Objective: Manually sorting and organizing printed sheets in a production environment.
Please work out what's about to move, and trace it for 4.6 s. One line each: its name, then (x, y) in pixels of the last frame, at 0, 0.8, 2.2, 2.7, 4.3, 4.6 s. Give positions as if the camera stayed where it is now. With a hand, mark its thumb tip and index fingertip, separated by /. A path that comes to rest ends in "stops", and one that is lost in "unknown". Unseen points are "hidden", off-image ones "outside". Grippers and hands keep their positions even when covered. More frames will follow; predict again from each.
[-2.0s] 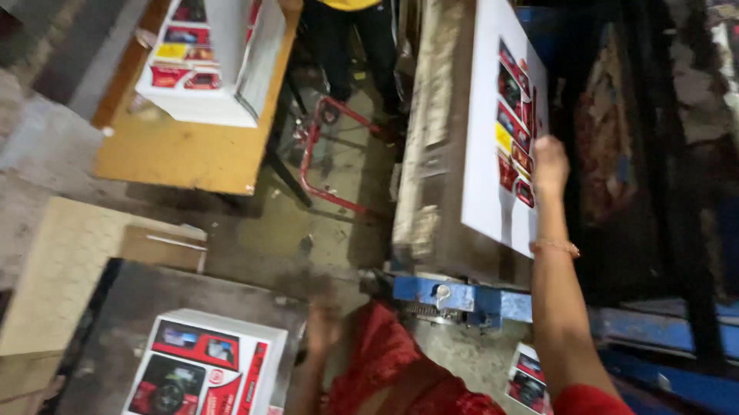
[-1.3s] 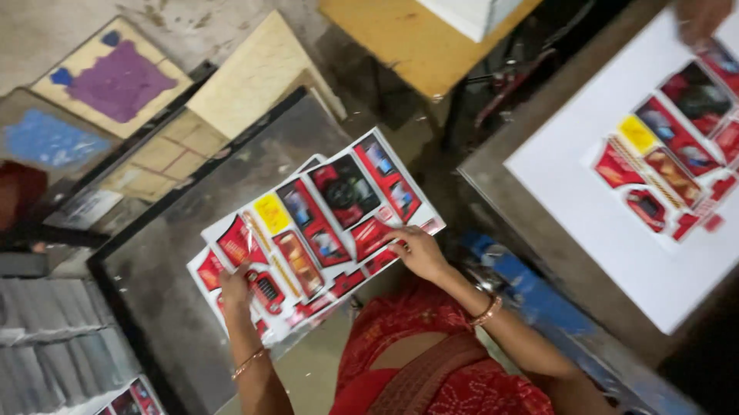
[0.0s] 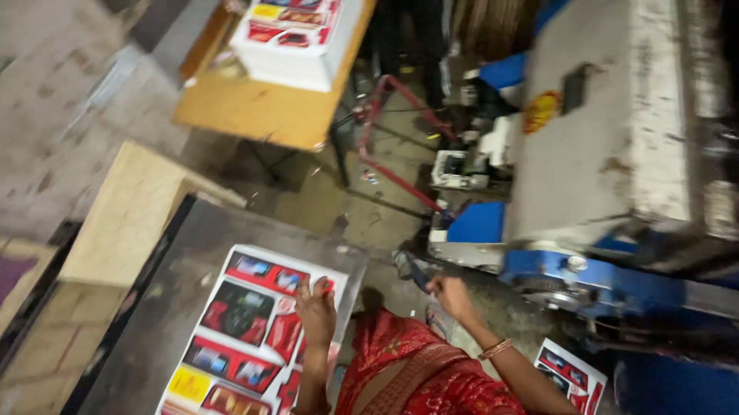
red car sticker sheet: hidden (456, 161) (233, 373) (253, 332) hidden hidden
red car sticker sheet: (294, 16) (294, 16) hidden hidden (224, 379) (216, 372)
left hand: (324, 291)/(316, 279) (407, 242)/(407, 232) (171, 389)/(170, 388) (371, 257)/(364, 243) outside/(151, 411) (149, 395)/(137, 389)
right hand: (432, 282)/(433, 284) (422, 222)/(429, 199) (346, 303)/(335, 280) (603, 178)/(593, 185) (329, 304)/(306, 276) (335, 296)/(325, 278)

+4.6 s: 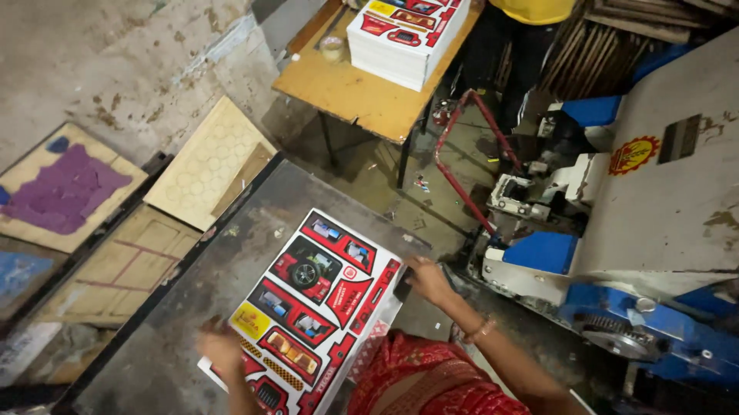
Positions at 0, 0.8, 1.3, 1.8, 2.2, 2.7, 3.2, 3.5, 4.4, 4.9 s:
red car sticker sheet: (300, 314) (313, 289) (313, 289) hidden hidden hidden hidden hidden hidden hidden
red car sticker sheet: hidden (705, 145) (444, 214) (292, 314) (301, 315) (288, 309) (301, 305) stops
left hand: (226, 320)/(218, 312) (489, 251)/(486, 242) (375, 253)/(377, 254) (206, 366)/(187, 372) (213, 339)/(212, 332) (261, 305)/(251, 297) (365, 255)/(374, 265) (411, 242)/(425, 267) (445, 306)/(437, 306) (449, 263)/(441, 280)
right hand: (410, 278)/(404, 259) (712, 176)/(699, 180) (471, 247)/(469, 229) (369, 309)/(355, 273) (393, 278)/(383, 243) (364, 271)/(359, 244) (383, 299)/(375, 288) (419, 302)/(415, 279) (435, 264)/(411, 282) (450, 286)/(444, 270)

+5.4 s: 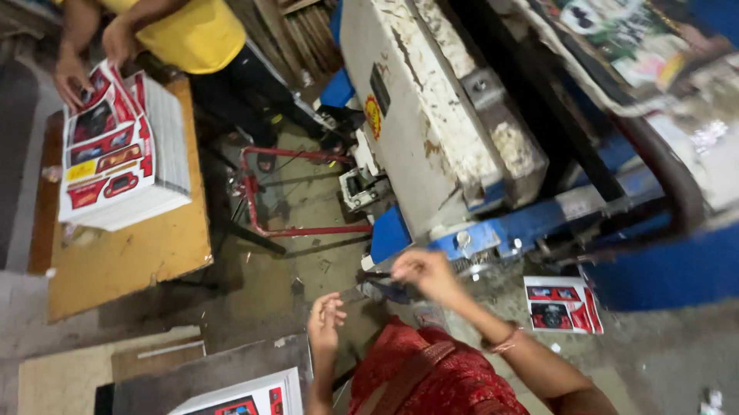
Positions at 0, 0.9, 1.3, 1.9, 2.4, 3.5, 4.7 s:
red car sticker sheet: hidden (227, 330) outside outside outside hidden hidden
red car sticker sheet: (106, 144) (106, 144) (106, 144) hidden hidden outside outside
left hand: (330, 303)/(340, 300) outside/(249, 414) outside outside (259, 387)/(241, 386) outside outside
right hand: (399, 271)/(394, 269) (295, 367)/(281, 351) outside (282, 414)/(252, 397) (356, 283)/(356, 286) (270, 409)/(259, 404) (335, 369)/(327, 364)

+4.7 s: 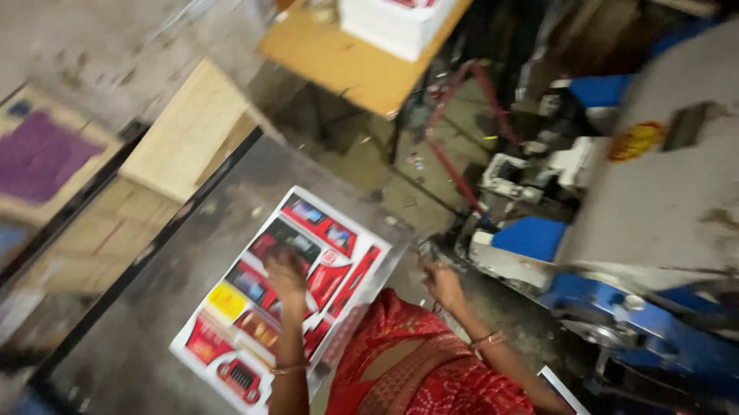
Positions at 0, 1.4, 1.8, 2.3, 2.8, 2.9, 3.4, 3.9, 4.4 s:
red car sticker sheet: hidden (256, 341) (209, 343) (248, 315) (357, 263) (357, 263) (357, 263) hidden hidden
red car sticker sheet: hidden hidden hidden hidden hidden hidden (531, 169) (280, 306) (279, 302)
left hand: (294, 259)/(284, 248) (224, 325)/(229, 327) (191, 337)/(170, 338) (191, 315)/(186, 311) (398, 236)/(394, 224) (423, 230)/(421, 220) (457, 217)/(453, 209) (207, 343)/(206, 342) (195, 321)/(194, 319)
right hand: (429, 277)/(425, 268) (374, 269)/(366, 258) (370, 283)/(349, 237) (394, 271)/(386, 247) (649, 257)/(640, 261) outside (474, 228)/(491, 197) (357, 294)/(349, 279) (372, 277)/(363, 236)

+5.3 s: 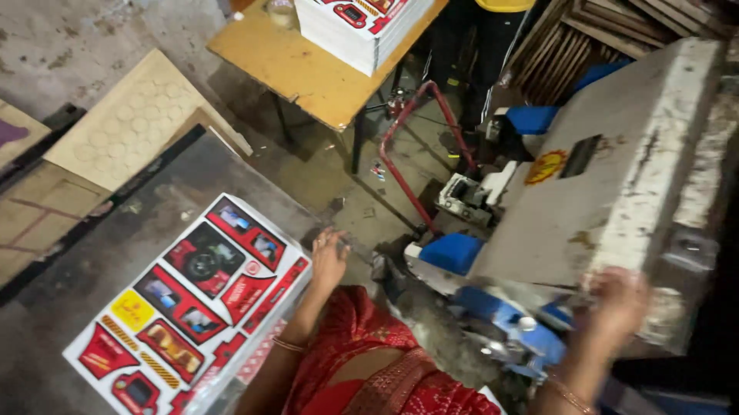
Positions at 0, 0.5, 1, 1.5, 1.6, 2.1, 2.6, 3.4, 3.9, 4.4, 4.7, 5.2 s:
red car sticker sheet: hidden (521, 176) (224, 277) (222, 307) (231, 306) (209, 298) (209, 298) hidden hidden hidden hidden hidden
red car sticker sheet: (364, 9) (364, 9) (364, 9) (364, 9) (364, 9) hidden hidden (262, 266) (208, 318) (221, 315) (197, 306) (197, 306)
red car sticker sheet: hidden hidden hidden hidden hidden hidden outside outside hidden hidden hidden (632, 184)
left hand: (348, 250)/(343, 233) (418, 256)/(415, 241) (155, 335)/(151, 333) (108, 339)/(100, 333) (117, 331)/(122, 326) (210, 272)/(192, 263) (396, 254)/(400, 238) (182, 322)/(180, 329) (99, 371)/(72, 370) (99, 341)/(98, 334) (240, 278)/(232, 266) (388, 258)/(389, 247)
right hand: (622, 281)/(607, 275) (463, 206)/(488, 194) (306, 285)/(300, 269) (316, 295)/(306, 244) (317, 290)/(314, 249) (369, 269)/(371, 261) (733, 252)/outside (384, 242)/(381, 219) (295, 301)/(284, 267) (322, 287)/(321, 266) (423, 284)/(419, 287) (639, 220)/(630, 224)

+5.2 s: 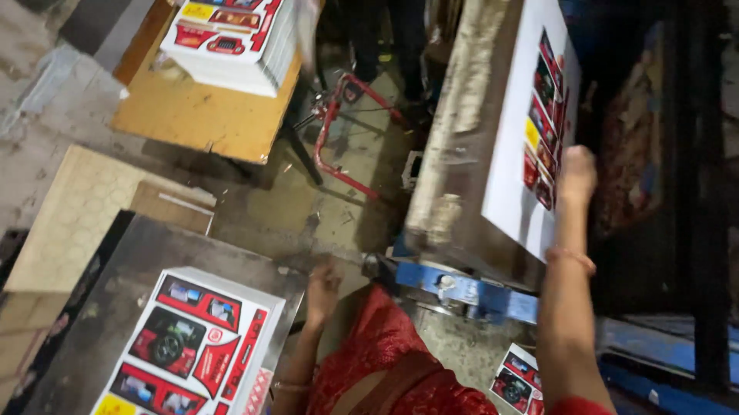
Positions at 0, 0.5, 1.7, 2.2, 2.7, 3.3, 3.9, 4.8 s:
red car sticker sheet: (545, 121) (306, 247) outside (171, 364) (171, 364) hidden hidden hidden
red car sticker sheet: hidden (412, 124) hidden hidden (473, 131) outside (161, 402) (175, 355)
left hand: (338, 275)/(337, 263) (263, 288)/(266, 288) outside (300, 276)/(295, 264) (353, 274)/(352, 259) outside outside (303, 275)/(294, 266)
right hand: (567, 154)/(563, 159) (304, 305)/(299, 281) (280, 341)/(265, 311) (503, 249)/(496, 248) (427, 190)/(451, 175) (233, 375)/(221, 364) (279, 327)/(271, 296) (632, 192)/(610, 201)

